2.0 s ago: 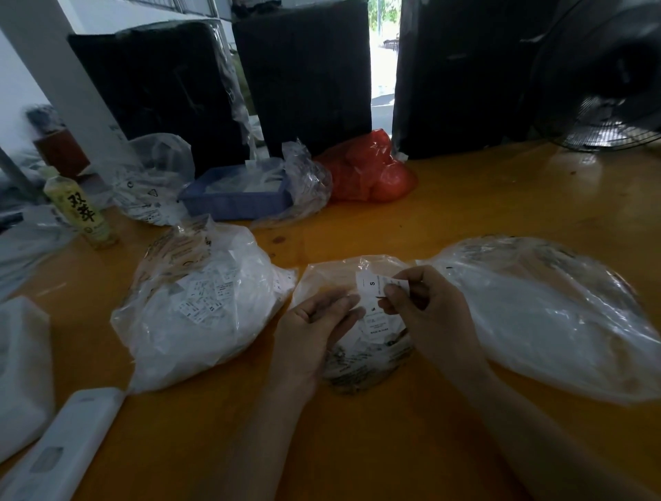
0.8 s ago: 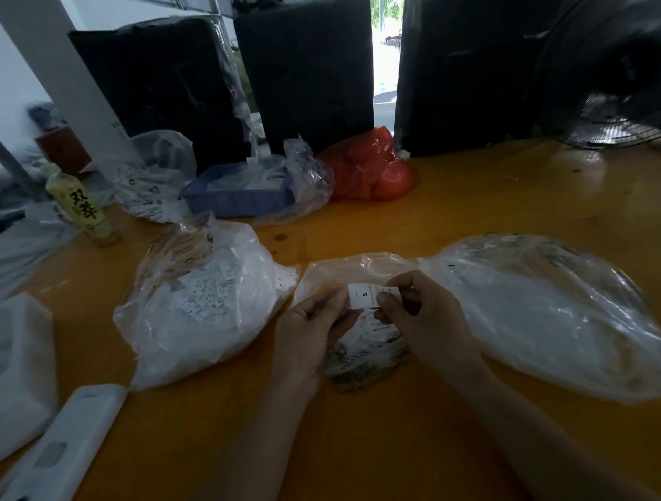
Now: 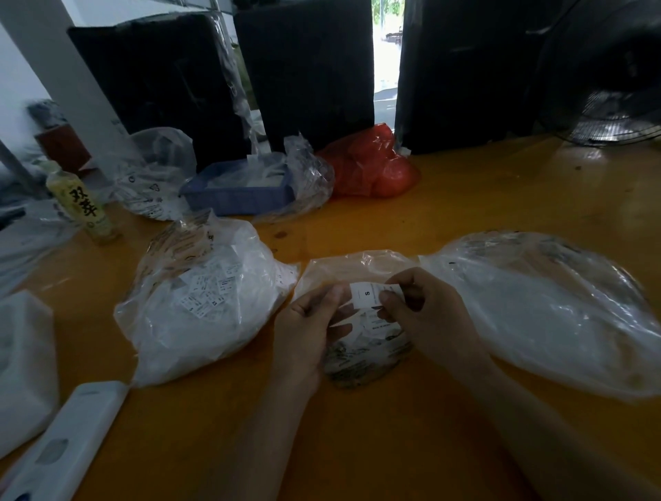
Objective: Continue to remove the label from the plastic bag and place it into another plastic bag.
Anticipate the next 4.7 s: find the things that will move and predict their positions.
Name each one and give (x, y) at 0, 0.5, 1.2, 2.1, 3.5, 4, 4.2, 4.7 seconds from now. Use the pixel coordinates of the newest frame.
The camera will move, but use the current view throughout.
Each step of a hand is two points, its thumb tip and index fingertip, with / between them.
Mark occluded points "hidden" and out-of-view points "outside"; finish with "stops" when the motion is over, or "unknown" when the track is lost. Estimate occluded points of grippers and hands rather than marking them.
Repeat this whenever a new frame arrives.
white printed label: (374, 294) (360, 302) (354, 296) (196, 274) hidden hidden hidden hidden
small clear plastic sleeve: (353, 301) (356, 305) (352, 298) (196, 274) hidden hidden hidden hidden
small clear plastic sleeve: hidden hidden hidden hidden hidden (379, 293) (372, 297) (337, 307)
left hand: (338, 286)/(342, 283) (350, 289)/(349, 285) (355, 294)/(349, 275) (219, 278)/(219, 272) (358, 298)/(369, 292) (362, 284)/(387, 286) (366, 295)/(375, 288) (337, 299)/(341, 300)
right hand: (383, 293)/(386, 289) (380, 292)/(383, 286) (383, 287)/(383, 280) (492, 287)/(488, 288) (465, 245)/(457, 253) (393, 292)/(379, 294) (382, 290)/(370, 291) (377, 314)/(385, 322)

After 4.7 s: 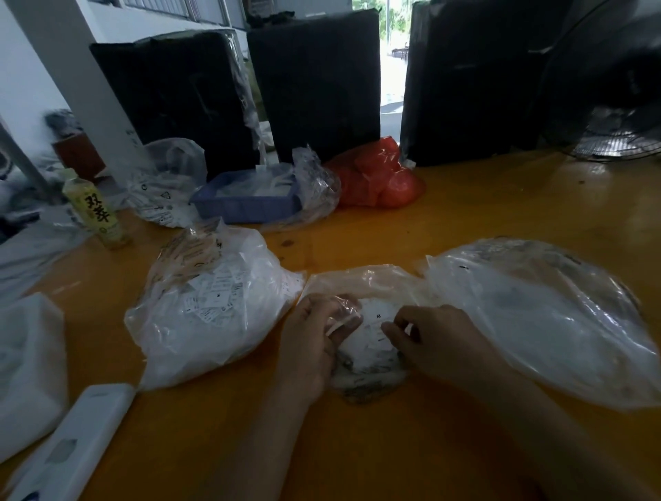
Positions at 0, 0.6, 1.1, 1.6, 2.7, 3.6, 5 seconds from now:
white printed label: hidden hidden (409, 287) (389, 300) (377, 312) (364, 330) (214, 285)
small clear plastic sleeve: (342, 315) (348, 313) (352, 310) (365, 310) (371, 319) (364, 330) (214, 285)
left hand: (342, 307)/(347, 308) (351, 306)/(353, 304) (346, 298)/(360, 299) (366, 308)/(366, 303) (365, 311)/(362, 300) (364, 304)/(363, 296) (207, 291)/(211, 281)
right hand: (382, 322)/(389, 331) (385, 325)/(395, 321) (417, 281)/(418, 280) (400, 295)/(399, 287) (390, 304)/(390, 299) (378, 307)/(378, 309) (500, 312)/(492, 299)

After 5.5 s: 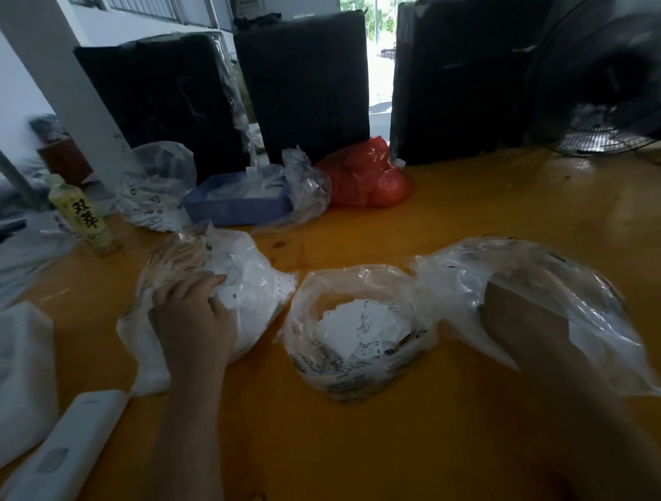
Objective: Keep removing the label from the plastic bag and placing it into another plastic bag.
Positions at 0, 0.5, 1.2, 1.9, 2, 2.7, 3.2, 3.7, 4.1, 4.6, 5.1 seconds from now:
small clear plastic sleeve: hidden hidden hidden (422, 273) (417, 280) (391, 296) (344, 307) (334, 306) (325, 297) (330, 298) (337, 298)
left hand: (203, 299)/(216, 280) (333, 308)/(353, 306) (334, 316)/(360, 315) (345, 306)/(358, 297) (353, 303)/(359, 293) (386, 313)/(369, 289) (343, 305)/(342, 306) (326, 291)/(339, 298) (321, 289)/(319, 282) (324, 292)/(331, 286) (327, 296)/(328, 286)

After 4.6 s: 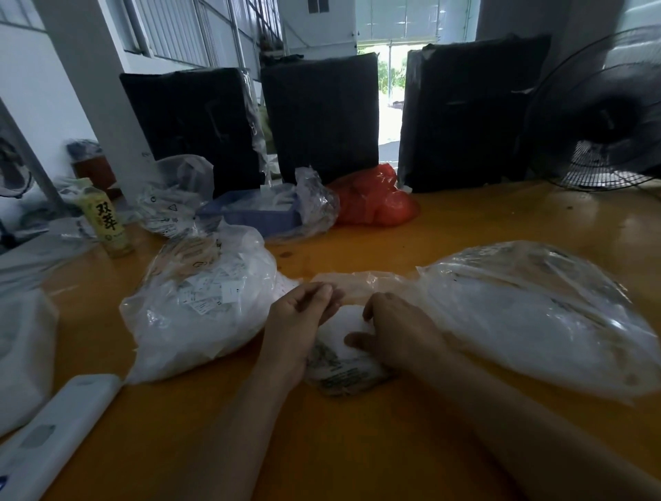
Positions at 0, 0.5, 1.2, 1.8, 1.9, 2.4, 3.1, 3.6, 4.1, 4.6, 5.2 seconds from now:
white printed label: hidden (366, 288) (387, 284) (395, 279) (391, 277) (384, 273) (403, 279) (381, 286) (374, 295) (366, 306) (348, 326)
small clear plastic sleeve: (333, 293) (339, 295) (357, 304) (351, 303) (352, 301) (348, 303) (358, 307) (354, 304) (356, 307) (361, 312) (348, 326)
left hand: (326, 287)/(334, 282) (329, 292)/(330, 283) (361, 300)/(355, 292) (346, 300)/(345, 294) (346, 302)/(343, 294) (348, 300)/(338, 288) (360, 307)/(356, 295) (362, 309)/(354, 293) (357, 306)/(353, 293) (353, 303)/(351, 291) (349, 294)/(349, 290)
right hand: (346, 331)/(365, 320) (385, 280)/(378, 277) (365, 297)/(374, 302) (386, 284)/(390, 264) (387, 284)/(402, 255) (398, 271)/(396, 262) (399, 266)/(390, 267) (381, 281)/(380, 274) (378, 291)/(372, 285) (375, 286)/(380, 279) (358, 305)/(360, 300)

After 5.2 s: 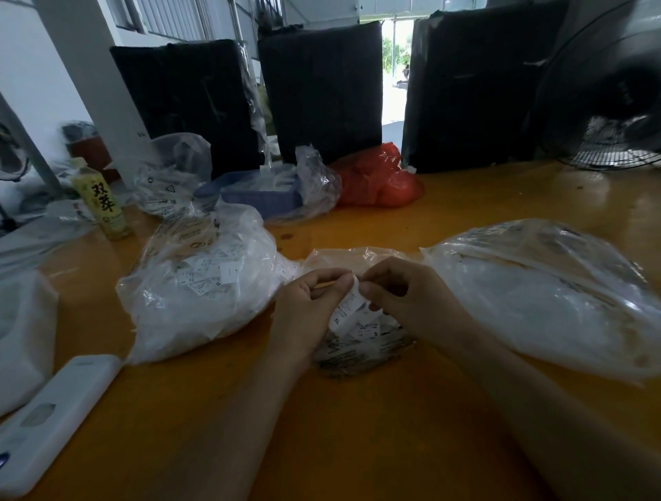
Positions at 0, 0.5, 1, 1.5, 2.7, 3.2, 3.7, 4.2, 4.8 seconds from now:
white printed label: (349, 307) (285, 230) hidden hidden hidden hidden hidden hidden hidden
small clear plastic sleeve: (349, 307) (285, 230) hidden hidden hidden hidden hidden hidden hidden
small clear plastic sleeve: hidden hidden hidden hidden (364, 285) (331, 285) (334, 278) (338, 278) (342, 278)
left hand: (350, 274)/(350, 270) (270, 237)/(265, 219) (212, 261)/(219, 252) (223, 248)/(233, 231) (359, 282)/(359, 283) (330, 271)/(329, 271) (329, 272)/(332, 273) (327, 272)/(333, 267) (333, 276)/(338, 270)
right hand: (360, 285)/(362, 281) (403, 253)/(407, 265) (503, 300)/(496, 302) (469, 254)/(474, 281) (374, 271)/(379, 290) (366, 293)/(359, 281) (357, 313)/(357, 304) (365, 314)/(357, 303) (367, 318)/(371, 316)

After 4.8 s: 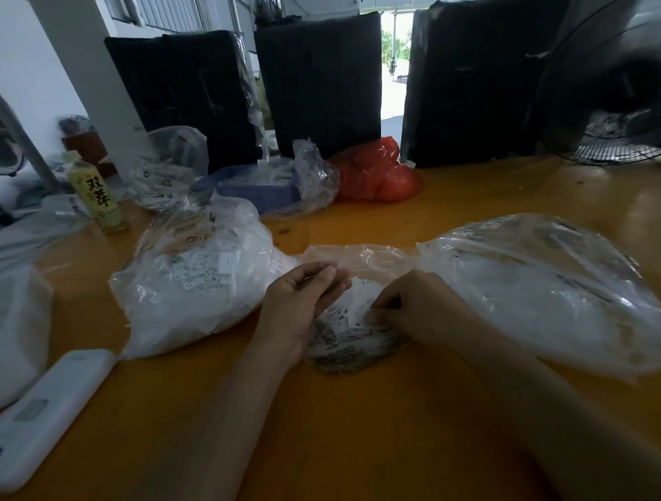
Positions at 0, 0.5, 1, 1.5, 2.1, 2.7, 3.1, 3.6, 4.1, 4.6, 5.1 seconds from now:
white printed label: hidden (395, 261) (386, 264) (380, 264) (376, 274) (372, 274) (356, 287) (358, 279) (206, 232) hidden hidden
small clear plastic sleeve: (339, 273) (346, 275) (359, 276) (364, 281) (366, 282) (361, 284) (354, 290) (358, 281) (206, 232) hidden hidden
left hand: (330, 271)/(335, 265) (335, 275)/(341, 266) (353, 280)/(351, 267) (363, 290)/(361, 272) (364, 281)/(358, 274) (348, 275)/(351, 270) (349, 274)/(350, 268) (350, 272)/(351, 262) (186, 242)/(195, 222) (220, 267)/(221, 250) (327, 253)/(332, 235)
right hand: (364, 313)/(368, 311) (399, 253)/(400, 254) (388, 257)/(372, 246) (387, 258)/(371, 249) (384, 266)/(363, 256) (373, 262)/(385, 243) (366, 273)/(364, 268) (375, 263)/(377, 260) (478, 274)/(466, 275) (496, 278)/(492, 286) (395, 243)/(394, 239)

